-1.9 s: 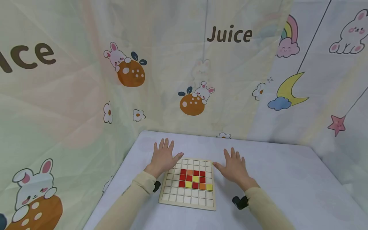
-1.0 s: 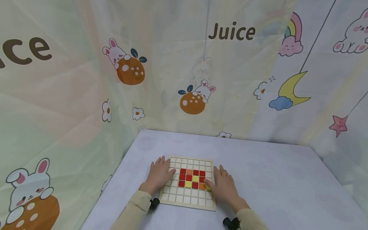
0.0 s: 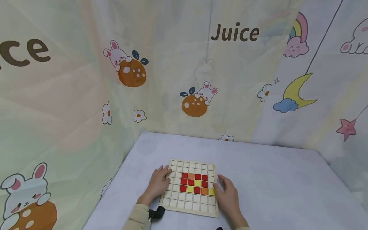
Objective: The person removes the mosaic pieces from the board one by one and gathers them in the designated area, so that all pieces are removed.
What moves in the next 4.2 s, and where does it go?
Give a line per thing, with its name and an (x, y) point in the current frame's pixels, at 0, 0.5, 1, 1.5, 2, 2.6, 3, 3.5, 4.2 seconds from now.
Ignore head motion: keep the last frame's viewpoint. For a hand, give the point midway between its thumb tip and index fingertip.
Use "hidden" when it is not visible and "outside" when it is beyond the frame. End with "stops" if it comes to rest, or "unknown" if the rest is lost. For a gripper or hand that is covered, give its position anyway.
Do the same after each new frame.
yellow square tile: (212, 192) (212, 191) (211, 191) (211, 191) (214, 188) (219, 182) (221, 179) (222, 175) (220, 178)
right hand: (217, 181) (213, 188) (213, 194) (212, 193) (215, 190) (221, 183) (223, 180) stops

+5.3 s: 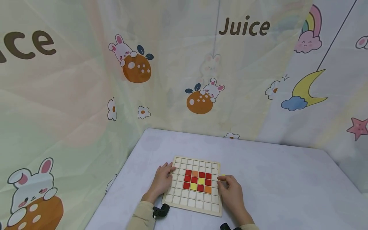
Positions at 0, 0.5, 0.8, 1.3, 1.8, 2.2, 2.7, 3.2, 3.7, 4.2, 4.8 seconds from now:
orange square tile: (208, 190) (208, 190) (207, 189) (208, 189) (207, 189) (207, 189) (210, 187) (222, 182) (229, 179) (232, 179) (234, 179)
right hand: (220, 181) (214, 187) (210, 190) (209, 192) (208, 192) (209, 191) (210, 188) (222, 182) (231, 180) (234, 179) (237, 180)

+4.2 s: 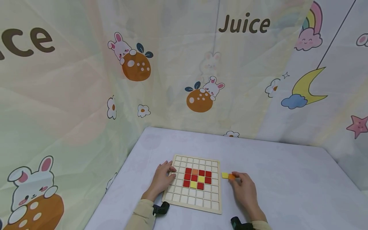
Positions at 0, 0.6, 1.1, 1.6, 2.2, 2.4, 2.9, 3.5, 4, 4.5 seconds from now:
right hand: (234, 177) (237, 178) (237, 178) (236, 177) (235, 177) (230, 178) (216, 181) (205, 185) (203, 187) (201, 188)

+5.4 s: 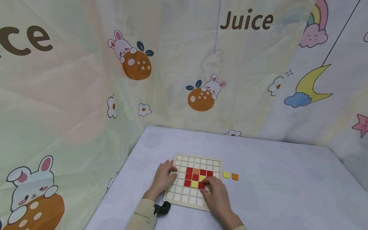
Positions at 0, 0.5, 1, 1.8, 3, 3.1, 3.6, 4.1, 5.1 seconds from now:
red square tile: (201, 185) (201, 185) (205, 184) (215, 179) (235, 176) (237, 176) (242, 177) stops
right hand: (201, 188) (202, 187) (205, 184) (216, 179) (238, 176) (240, 176) (245, 178) (248, 179) (248, 180)

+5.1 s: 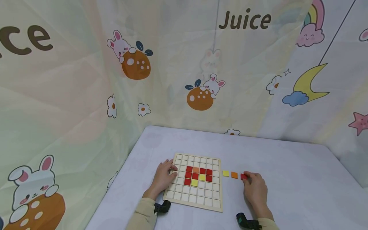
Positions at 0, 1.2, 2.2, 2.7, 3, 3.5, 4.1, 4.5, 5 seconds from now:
yellow square tile: (194, 183) (194, 183) (194, 183) (194, 182) (194, 183) (194, 183) (194, 182) (197, 180) (210, 177)
right hand: (247, 178) (228, 175) (203, 182) (195, 185) (195, 185) (195, 184) (196, 184) (198, 182) (211, 178)

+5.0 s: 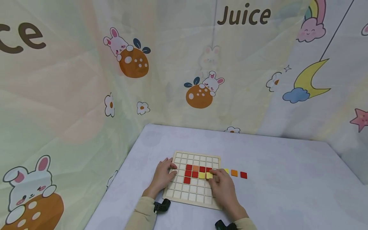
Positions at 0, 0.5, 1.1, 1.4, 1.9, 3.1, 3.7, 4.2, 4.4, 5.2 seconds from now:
yellow square tile: (209, 176) (220, 173) (237, 173) (242, 172) (249, 173) (254, 177) stops
right hand: (211, 176) (222, 174) (241, 174) (245, 174) (253, 174) (259, 178) (258, 178) (256, 174) (245, 172) (219, 176)

